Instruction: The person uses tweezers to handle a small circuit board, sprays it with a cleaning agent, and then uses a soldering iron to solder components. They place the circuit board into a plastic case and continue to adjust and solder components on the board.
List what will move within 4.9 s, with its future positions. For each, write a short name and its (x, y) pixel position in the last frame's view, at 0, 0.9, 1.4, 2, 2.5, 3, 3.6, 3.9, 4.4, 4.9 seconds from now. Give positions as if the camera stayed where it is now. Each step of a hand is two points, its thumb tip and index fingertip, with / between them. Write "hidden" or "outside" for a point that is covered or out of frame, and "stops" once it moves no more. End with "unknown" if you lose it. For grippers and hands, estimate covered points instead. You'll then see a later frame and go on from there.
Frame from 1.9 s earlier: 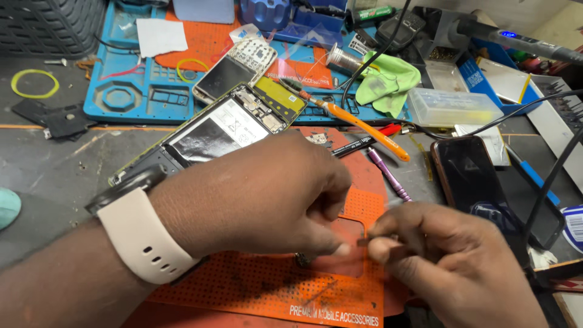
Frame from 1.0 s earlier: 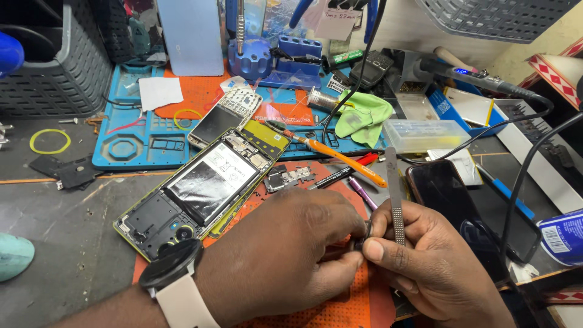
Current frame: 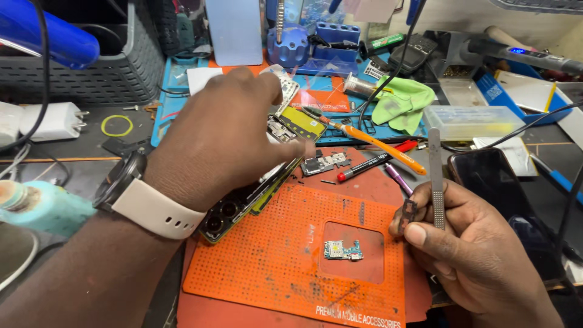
curved metal tweezers: (437, 193) (430, 196) (433, 194) (429, 202) (425, 202) (416, 218) (434, 203) (507, 215) (515, 233) (520, 237)
small black and silver plastic component case: (407, 217) (399, 219) (404, 213) (396, 222) (390, 220) (391, 215) (392, 210) (385, 214) stops
left hand: (301, 152)/(267, 106) (378, 243)/(374, 200) (387, 244)/(376, 236) (386, 225)/(387, 208) (382, 222)/(381, 199) (376, 263)/(381, 228) (370, 229)/(362, 219) (354, 256)/(355, 255) (375, 232)/(375, 225) (375, 258)/(394, 244)
right hand: (415, 228)/(412, 208) (408, 229)/(401, 202) (411, 230)/(398, 203) (400, 240)/(390, 212) (401, 238)/(392, 216) (398, 250)/(391, 236) (407, 222)/(407, 210) (517, 205)/(476, 214) (516, 231)/(510, 229) (500, 241)/(513, 227)

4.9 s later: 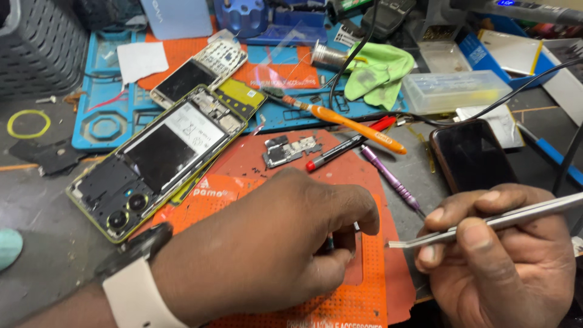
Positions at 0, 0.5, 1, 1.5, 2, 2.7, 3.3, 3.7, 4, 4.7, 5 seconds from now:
curved metal tweezers: (496, 221) (480, 251) (473, 255) (469, 259) (465, 255) (460, 256) (459, 256) (457, 266) (460, 260) stops
small blue circuit board: (329, 244) (329, 244) (329, 244) (330, 247) (336, 255) (338, 253) stops
left hand: (342, 262)/(363, 241) (348, 267)/(363, 238) (323, 269)/(312, 245) (323, 269)/(309, 259) (342, 277)/(310, 269) (343, 275)/(316, 267) (340, 274)/(316, 268) (340, 274)/(321, 262) (341, 274)/(317, 264) stops
right hand: (476, 226)/(489, 210) (456, 252)/(471, 227) (457, 244)/(477, 221) (456, 245)/(476, 224) (447, 242)/(464, 223) (431, 250)/(452, 229) (432, 248)/(452, 224) (422, 245)/(440, 228) (429, 241)/(448, 226) (426, 243)/(446, 231) (429, 245)/(449, 234)

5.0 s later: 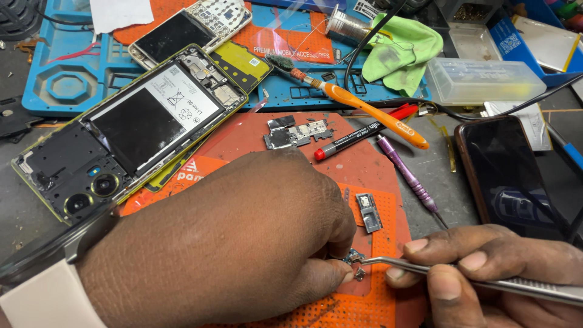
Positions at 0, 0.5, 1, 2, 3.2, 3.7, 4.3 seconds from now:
curved metal tweezers: (483, 282) (482, 282) (479, 281) (480, 276) (536, 319) (538, 314) (531, 298)
small blue circuit board: (351, 258) (352, 257) (350, 258) (350, 257) (358, 291) (359, 290) (361, 288)
left hand: (351, 286)/(323, 274) (347, 285)/(324, 271) (349, 285)/(320, 275) (345, 287)/(319, 271) (352, 323)/(332, 285) (356, 326)/(334, 284) (347, 316)/(332, 281)
right hand: (448, 258)/(475, 250) (448, 253)/(477, 245) (442, 254)/(475, 246) (446, 251)/(477, 240) (450, 289)/(488, 280) (452, 285)/(490, 276) (458, 278)/(487, 268)

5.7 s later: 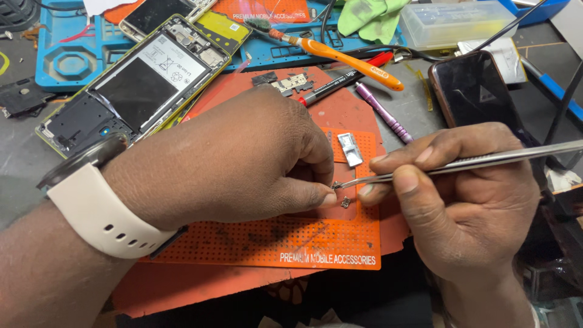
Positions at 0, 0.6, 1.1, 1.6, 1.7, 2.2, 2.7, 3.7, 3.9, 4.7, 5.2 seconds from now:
curved metal tweezers: (465, 165) (472, 165) (466, 158) (451, 125) (457, 124) (472, 123) (463, 151) (485, 139) (487, 129) (384, 129) (384, 129)
small blue circuit board: (335, 186) (337, 183) (335, 184) (335, 186) (336, 186) (333, 186) (333, 181) (335, 184) (330, 191) (321, 182) (314, 192)
left hand: (330, 206)/(314, 187) (334, 206)/(314, 187) (326, 202)/(313, 187) (335, 213)/(310, 191) (335, 214)/(312, 192) (334, 210)/(313, 190) (333, 202)/(308, 189) (328, 209)/(310, 187) (322, 212)/(313, 186) (300, 203)/(286, 185) (302, 215)/(291, 187)
right hand: (405, 164)/(431, 152) (407, 163)/(429, 150) (411, 161)/(429, 148) (426, 140)/(426, 128) (433, 139)/(430, 126) (429, 153)/(436, 128) (418, 165)/(433, 147) (437, 145)/(460, 113) (421, 125)/(445, 98) (439, 104)/(462, 76) outside

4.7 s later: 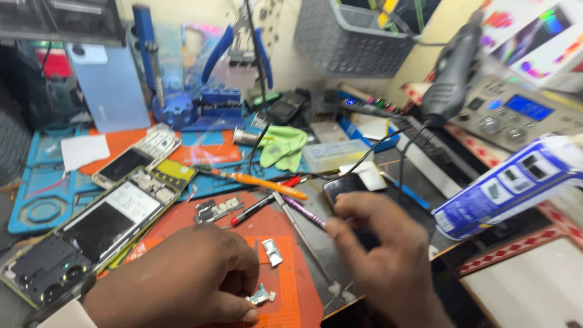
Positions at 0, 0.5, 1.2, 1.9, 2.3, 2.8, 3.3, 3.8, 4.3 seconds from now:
gray digital soldering iron: (363, 107) (378, 98) (428, 185) (403, 286) (364, 307) (350, 307) (363, 312) (360, 307) (376, 308)
small blue circuit board: (259, 296) (253, 307) (249, 310) (255, 308) (251, 310) (249, 309) (251, 309) stops
left hand: (242, 319)/(231, 303) outside/(234, 305) outside/(232, 309) outside/(239, 311) outside/(237, 308) outside/(235, 307) outside/(237, 307) (231, 317)/(238, 298) (235, 326)/(234, 305)
right hand: (335, 224)/(345, 204) (342, 80)/(347, 83) (425, 248)/(427, 240) (432, 287)/(415, 277) (376, 298)/(371, 284) (363, 297)/(361, 276) (367, 307)/(363, 287) (359, 304)/(359, 288) (345, 310)/(349, 288)

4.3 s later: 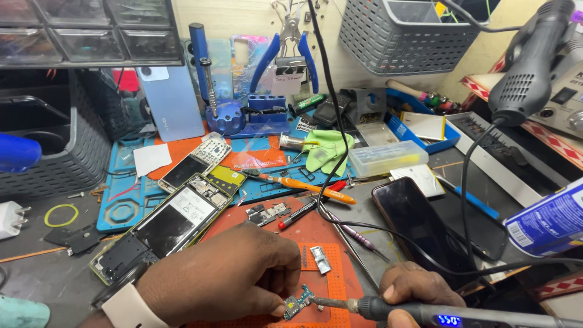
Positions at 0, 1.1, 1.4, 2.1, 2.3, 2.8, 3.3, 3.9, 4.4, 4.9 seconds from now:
gray digital soldering iron: (424, 315) (432, 300) (416, 322) (441, 311) (440, 311) (438, 308) (437, 310) (439, 314) stops
small blue circuit board: (298, 302) (302, 291) (302, 293) (307, 301) stops
left hand: (279, 317)/(277, 297) (281, 299)/(288, 277) (281, 297)/(283, 290) (284, 306)/(290, 292) (285, 304)/(290, 292) stops
right hand: (390, 315)/(394, 293) (410, 306)/(405, 287) (376, 316)/(381, 297) (416, 306)/(413, 291) (416, 309)/(412, 291) (415, 306)/(411, 289) (416, 307)/(411, 291) (417, 308)/(413, 297) (418, 312)/(412, 296) (413, 310)/(412, 295)

